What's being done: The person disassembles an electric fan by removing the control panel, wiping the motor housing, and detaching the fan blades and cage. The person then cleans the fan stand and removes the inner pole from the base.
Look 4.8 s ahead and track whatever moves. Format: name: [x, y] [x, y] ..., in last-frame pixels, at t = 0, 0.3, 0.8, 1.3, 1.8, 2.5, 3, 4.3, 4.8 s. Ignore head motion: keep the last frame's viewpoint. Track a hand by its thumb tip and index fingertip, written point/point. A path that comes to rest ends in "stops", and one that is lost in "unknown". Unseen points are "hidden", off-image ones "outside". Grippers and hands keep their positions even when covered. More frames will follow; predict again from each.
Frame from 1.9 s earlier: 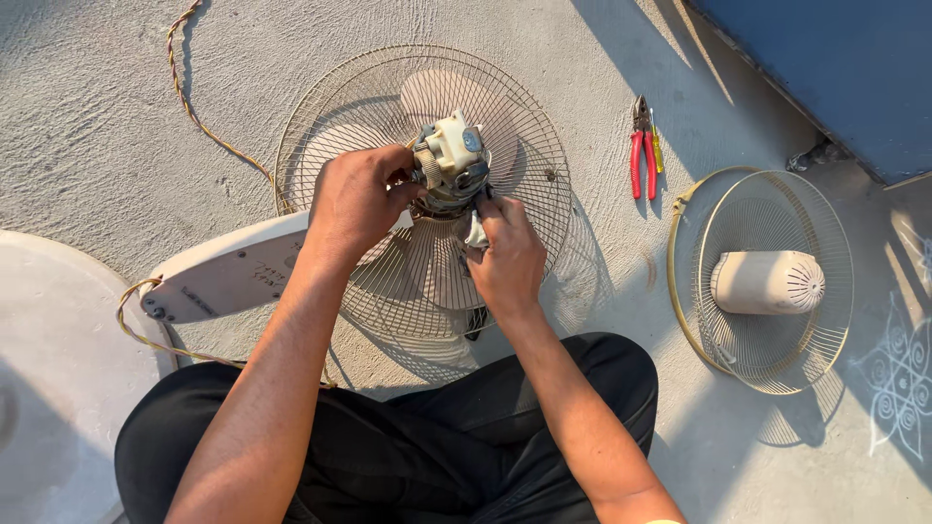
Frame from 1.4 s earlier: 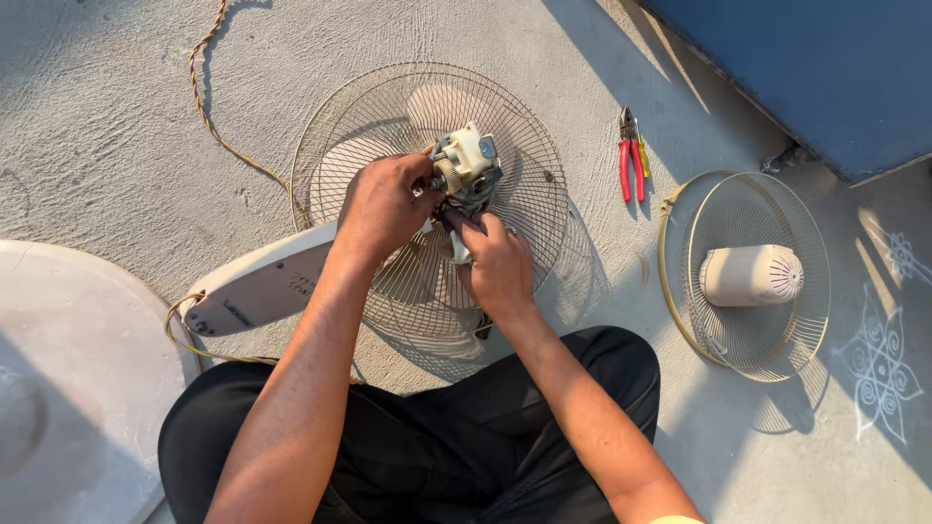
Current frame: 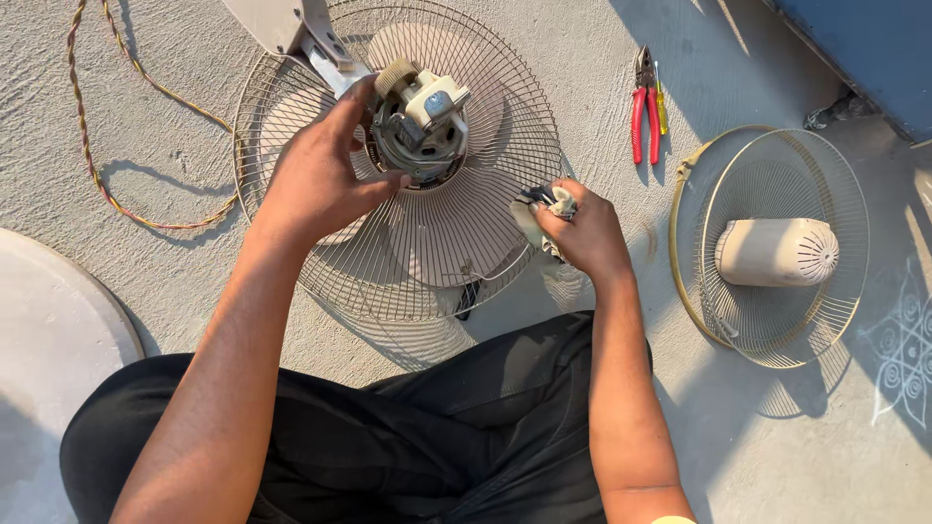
crumpled cleaning rag: [545, 213] [521, 221] [475, 171] [486, 193] [484, 173] [485, 176] [517, 157] [496, 194] [444, 238]
left hand: [401, 190]/[366, 79] [420, 185]/[377, 83] [410, 176]/[389, 98] [411, 176]/[381, 101] [396, 177]/[377, 118] [391, 140]/[388, 147] [384, 190]/[357, 114] [382, 192]/[367, 110] [408, 196]/[362, 90]
right hand: [537, 210]/[548, 199] [510, 226]/[528, 217] [447, 177]/[476, 116] [469, 182]/[483, 186] [468, 155]/[468, 159] [468, 157]/[471, 155] [514, 136]/[517, 116] [476, 205]/[485, 175] [437, 254]/[450, 182]

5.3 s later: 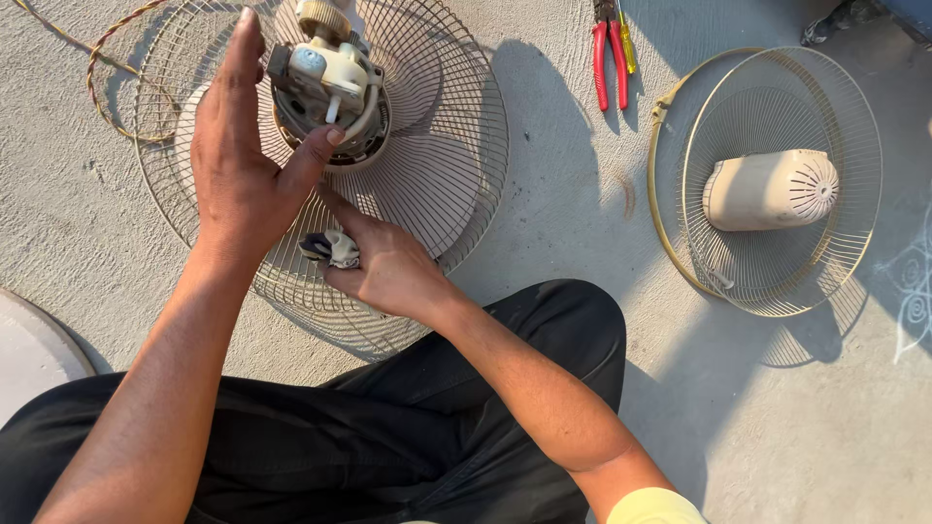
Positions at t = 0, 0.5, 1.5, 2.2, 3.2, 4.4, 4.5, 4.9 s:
crumpled cleaning rag: [332, 249] [466, 118] [434, 134] [390, 181] [352, 193] [442, 177] [466, 125] [429, 132]
left hand: [339, 137]/[247, 42] [335, 138]/[280, 43] [334, 147]/[293, 42] [308, 143]/[240, 27] [339, 168]/[312, 82] [334, 173]/[293, 67] [335, 178]/[293, 69] [347, 182]/[289, 70]
right hand: [320, 272]/[331, 172] [466, 108]/[469, 83] [440, 130]/[444, 96] [374, 184]/[384, 164] [335, 185]/[325, 160] [440, 165]/[431, 146] [472, 120]/[467, 78] [394, 141]/[411, 77]

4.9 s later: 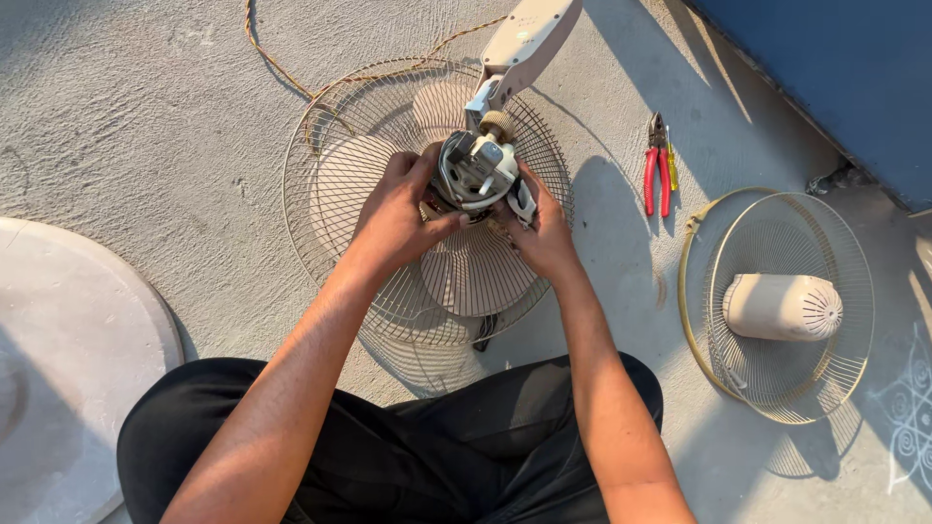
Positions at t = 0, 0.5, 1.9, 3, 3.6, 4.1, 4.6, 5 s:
fan head with motor, cage and neck: [463, 186] [457, 182] [458, 181] [463, 190] [447, 198] [452, 196] stops
crumpled cleaning rag: [521, 201] [502, 217] [495, 212] [580, 190] [564, 288] [588, 265] [570, 244] [588, 210]
left hand: [465, 228]/[444, 142] [472, 221]/[437, 134] [454, 207]/[442, 148] [434, 214]/[429, 174] [367, 215]/[290, 154] [374, 186]/[346, 149] [397, 214]/[356, 171] [411, 225]/[365, 230]
right hand: [495, 203]/[514, 159] [474, 217]/[503, 187] [472, 208]/[493, 195] [571, 186]/[587, 172] [553, 259]/[566, 261] [574, 234]/[586, 237] [534, 261]/[577, 205] [561, 213]/[597, 189]

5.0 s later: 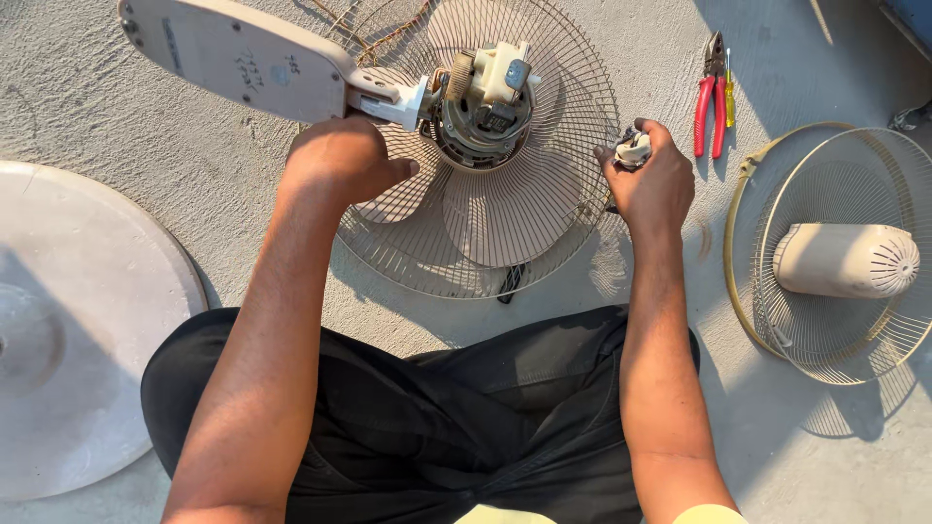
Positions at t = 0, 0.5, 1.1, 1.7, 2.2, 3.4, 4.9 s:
fan head with motor, cage and neck: [473, 134] [475, 136] [486, 138] [468, 132] [465, 124] [476, 106] [476, 117]
crumpled cleaning rag: [629, 151] [619, 155] [620, 147] [608, 178] [617, 163] [572, 168] [601, 173]
left hand: [417, 169]/[368, 175] [431, 123]/[413, 46] [477, 151]/[471, 94] [394, 226]/[369, 141] [420, 185]/[402, 136] [466, 177]/[413, 150] [459, 166]/[467, 75]
right hand: [596, 155]/[642, 126] [580, 160]/[628, 119] [583, 150]/[622, 129] [568, 215]/[620, 141] [575, 188]/[628, 141] [541, 196]/[593, 133] [574, 181]/[616, 169]

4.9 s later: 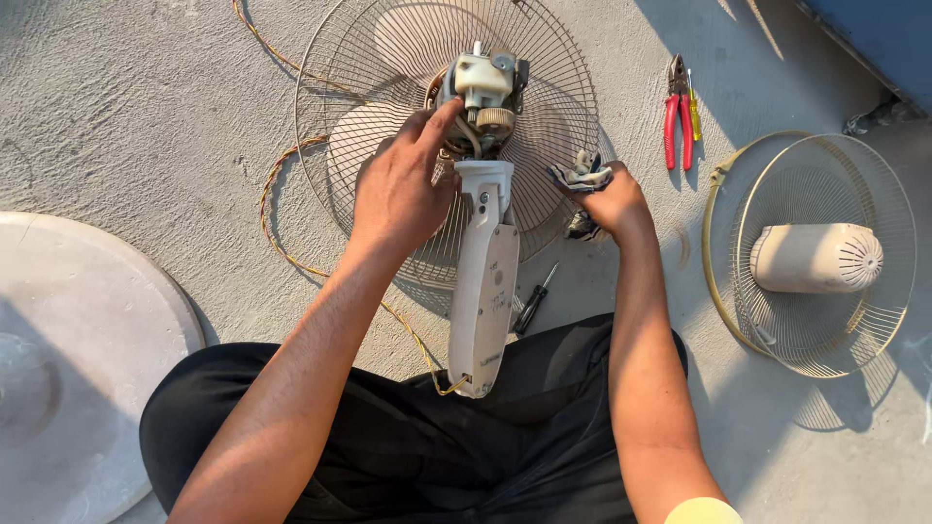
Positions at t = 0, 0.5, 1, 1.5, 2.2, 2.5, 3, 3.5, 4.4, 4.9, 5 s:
fan head with motor, cage and neck: [466, 134] [458, 126] [457, 122] [456, 119] [455, 119] [455, 119] [455, 121] [464, 125] [489, 137] [496, 147] [500, 143]
crumpled cleaning rag: [582, 182] [586, 199] [587, 197] [615, 189] [539, 99] [532, 106] [532, 110] [589, 196] [569, 341] [645, 309] [632, 320]
left hand: [453, 180]/[455, 97] [428, 157]/[434, 90] [471, 245]/[438, 107] [468, 240]/[435, 109] [475, 227]/[433, 106] [474, 227]/[433, 107] [474, 228]/[435, 109] [450, 146]/[437, 128] [555, 292]/[558, 253] [523, 251]/[504, 200] [514, 269]/[475, 194]
right hand: [559, 191]/[596, 178] [573, 215]/[590, 198] [572, 217]/[587, 201] [607, 197]/[604, 170] [494, 113]/[512, 105] [502, 110]/[517, 108] [513, 137]/[525, 108] [607, 143]/[613, 142] [564, 312]/[559, 268] [645, 260]/[654, 267] [619, 279]/[656, 259]

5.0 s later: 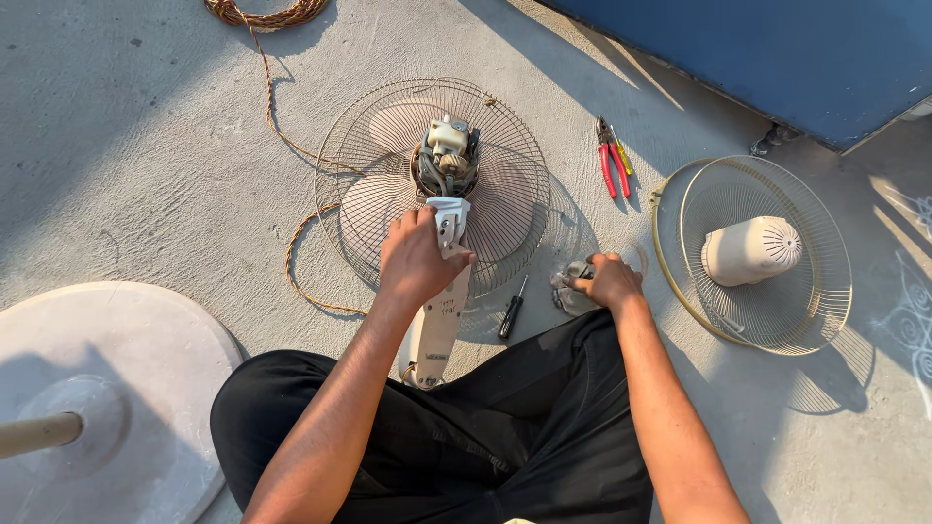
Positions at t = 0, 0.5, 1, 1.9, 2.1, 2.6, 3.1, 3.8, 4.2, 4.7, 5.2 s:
fan head with motor, cage and neck: [441, 178] [420, 166] [422, 165] [419, 169] [419, 170] [412, 172] [406, 174] [409, 171] [448, 151] [491, 194] [495, 214]
crumpled cleaning rag: [574, 282] [558, 233] [558, 233] [558, 233] [558, 233] [558, 233] [558, 233] [558, 233] [558, 233] hidden hidden
left hand: [471, 260]/[429, 212] [442, 222]/[384, 170] [441, 203]/[416, 166] [431, 272]/[407, 211] [418, 267]/[406, 202] [359, 232]/[336, 189] [344, 202]/[352, 168] [375, 188]/[367, 170] [398, 173]/[380, 152] [423, 188]/[402, 197] [424, 220]/[416, 225]
right hand: [567, 270]/[592, 249] [472, 214]/[496, 162] [476, 207]/[482, 184] [496, 221]/[527, 192] [492, 227]/[524, 200] [504, 211]/[529, 197] [513, 200]/[534, 203] [517, 178]/[516, 197] [599, 146]/[593, 158] [687, 129]/[652, 116] [675, 147]/[667, 139]

